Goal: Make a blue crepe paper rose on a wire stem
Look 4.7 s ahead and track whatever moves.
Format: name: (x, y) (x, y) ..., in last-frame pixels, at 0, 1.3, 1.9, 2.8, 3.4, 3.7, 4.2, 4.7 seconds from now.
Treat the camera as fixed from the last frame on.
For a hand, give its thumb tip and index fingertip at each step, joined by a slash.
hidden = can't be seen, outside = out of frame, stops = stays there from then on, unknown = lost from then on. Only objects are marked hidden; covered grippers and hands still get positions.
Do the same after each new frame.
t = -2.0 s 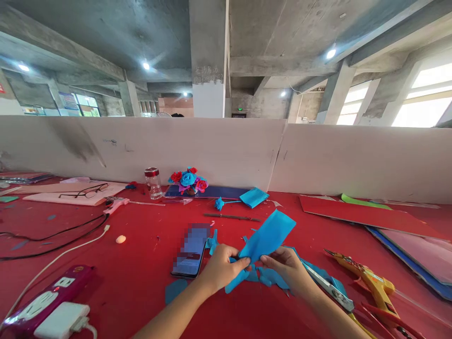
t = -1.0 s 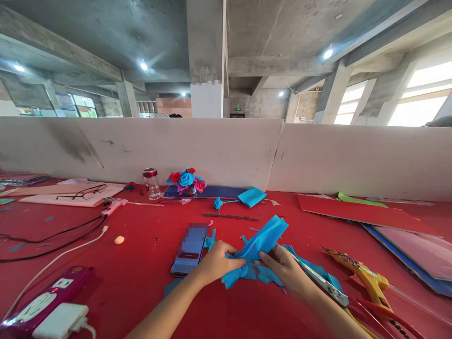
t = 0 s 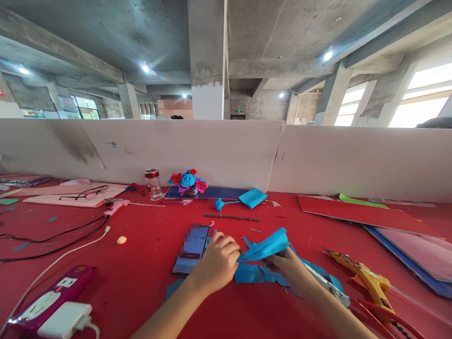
blue crepe paper strip: (266, 248) (267, 252) (253, 246) (254, 274) (257, 281) (250, 268) (246, 258) (251, 262)
blue paper rose on wire stem: hidden (224, 283) (224, 294) (227, 292) (229, 292) (230, 296) (239, 297) (274, 323)
left hand: (237, 256)/(241, 260) (241, 272)/(241, 262) (252, 264)/(250, 266) (251, 261)/(252, 269) (253, 272)/(253, 280) (246, 261)/(250, 258) (242, 245)/(243, 248) (239, 238)/(233, 243)
right hand: (260, 252)/(261, 257) (262, 260)/(267, 268) (259, 255)/(262, 264) (263, 248)/(265, 256) (264, 248)/(265, 256) (263, 249)/(264, 257) (265, 245)/(267, 255) (266, 248)/(265, 259)

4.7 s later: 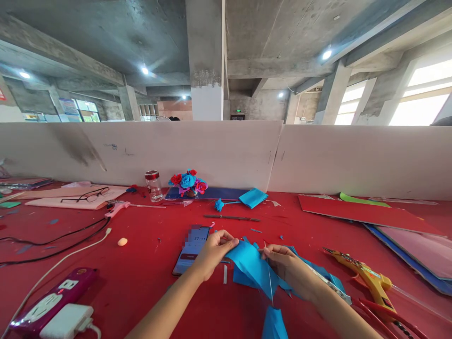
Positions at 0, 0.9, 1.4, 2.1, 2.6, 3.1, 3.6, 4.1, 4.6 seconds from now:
blue crepe paper strip: (251, 263) (250, 228) (260, 273) (262, 275) (246, 245) (248, 245) (252, 248) (268, 237) (272, 238)
blue paper rose on wire stem: (274, 323) (260, 314) (244, 290) (239, 289) (241, 268) (241, 270) (244, 273) (243, 277) (243, 278)
left hand: (239, 239)/(233, 243) (242, 254)/(250, 247) (255, 265)/(256, 268) (253, 271)/(254, 267) (239, 242)/(239, 242) (238, 244)/(238, 241) (243, 252)/(243, 250) (249, 253)/(250, 251) (248, 253)/(249, 253)
right hand: (266, 248)/(266, 260) (267, 244)/(267, 253) (269, 241)/(271, 247) (266, 238)/(269, 250) (263, 233)/(256, 230) unknown

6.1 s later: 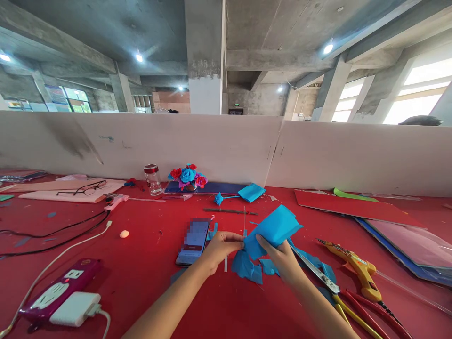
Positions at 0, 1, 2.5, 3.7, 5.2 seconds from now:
blue paper rose on wire stem: (242, 264) (240, 263) (248, 275) (246, 267) (245, 267)
left hand: (249, 245)/(249, 241) (249, 245)/(246, 240) (256, 258)/(252, 256) (255, 246)/(256, 250) (254, 251)/(255, 251)
right hand: (258, 235)/(261, 242) (259, 236)/(261, 240) (250, 245)/(254, 252) (254, 243)/(265, 254) (254, 242)/(271, 256)

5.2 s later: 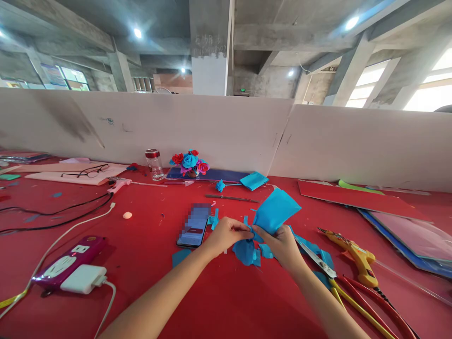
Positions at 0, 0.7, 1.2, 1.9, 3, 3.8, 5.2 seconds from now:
blue crepe paper strip: (275, 211) (276, 215) (283, 216) (281, 218) (269, 213) (269, 215) (272, 220)
blue paper rose on wire stem: (244, 250) (244, 255) (245, 250) (243, 253) (247, 257) (244, 260) (244, 265)
left hand: (255, 236)/(255, 236) (255, 238)/(255, 241) (255, 232)/(260, 235) (256, 235)/(257, 237) (253, 232)/(255, 235) (255, 237)/(255, 239) (262, 246)/(260, 250)
right hand: (255, 227)/(271, 241) (254, 227)/(264, 238) (257, 226)/(256, 229) (269, 218)/(277, 226) (273, 215)/(270, 218) (252, 229)/(267, 244) (264, 223)/(266, 231)

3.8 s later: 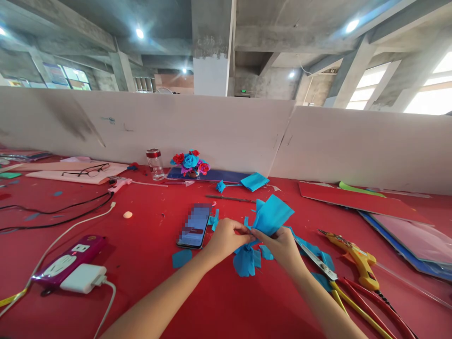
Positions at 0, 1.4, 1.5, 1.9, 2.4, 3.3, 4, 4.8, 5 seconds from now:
blue crepe paper strip: (270, 217) (273, 221) (272, 224) (275, 240) (254, 262) (257, 249) (262, 230) (269, 227) (269, 227)
blue paper rose on wire stem: (245, 261) (245, 266) (245, 270) (238, 282) (208, 273) (209, 268) (227, 269) (231, 266) (231, 272)
left hand: (256, 238)/(256, 240) (263, 247)/(261, 252) (264, 251)/(264, 254) (262, 265)/(263, 269) (235, 274)/(232, 275) (235, 261)/(233, 263) (246, 254)/(245, 256) (256, 248)/(248, 249) (258, 241)/(254, 244)
right hand: (253, 230)/(268, 246) (265, 224)/(268, 232) (271, 224)/(270, 229) (283, 218)/(277, 223) (265, 251)/(260, 255) (268, 237)/(261, 235) (276, 221)/(266, 217) (259, 226)/(264, 240) (258, 227)/(258, 237)

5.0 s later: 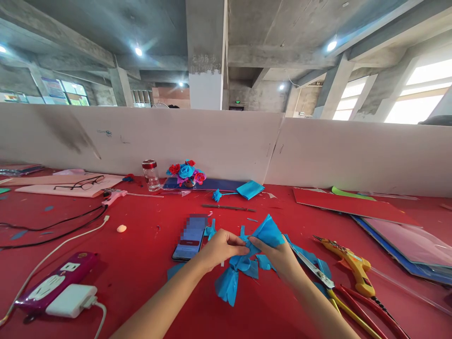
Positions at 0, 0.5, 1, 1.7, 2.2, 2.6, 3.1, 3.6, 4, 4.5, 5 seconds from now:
blue crepe paper strip: (263, 235) (263, 238) (262, 242) (259, 242) (257, 246) (256, 248) (252, 245) (250, 255) (250, 254) (241, 237) (237, 238)
blue paper rose on wire stem: (227, 284) (226, 286) (220, 284) (217, 289) (212, 292) (213, 301) (208, 288) (205, 290) (211, 226) (208, 211) (205, 214)
left hand: (253, 251)/(250, 254) (253, 257)/(249, 256) (253, 259)/(250, 258) (249, 260)/(244, 259) (249, 260)/(247, 262) (251, 258)/(252, 264) (249, 255)/(245, 260) (246, 259)/(244, 264) (236, 252)/(239, 258) (229, 241)/(238, 239) (230, 237)/(238, 238)
right hand: (252, 236)/(253, 246) (251, 238)/(252, 248) (250, 241)/(257, 255) (250, 241)/(254, 250) (247, 244)/(251, 256) (251, 247)/(250, 250) (250, 240)/(248, 245) (247, 249)/(249, 256) (249, 249)/(255, 262) (245, 242)/(248, 257) (251, 249)/(238, 237)

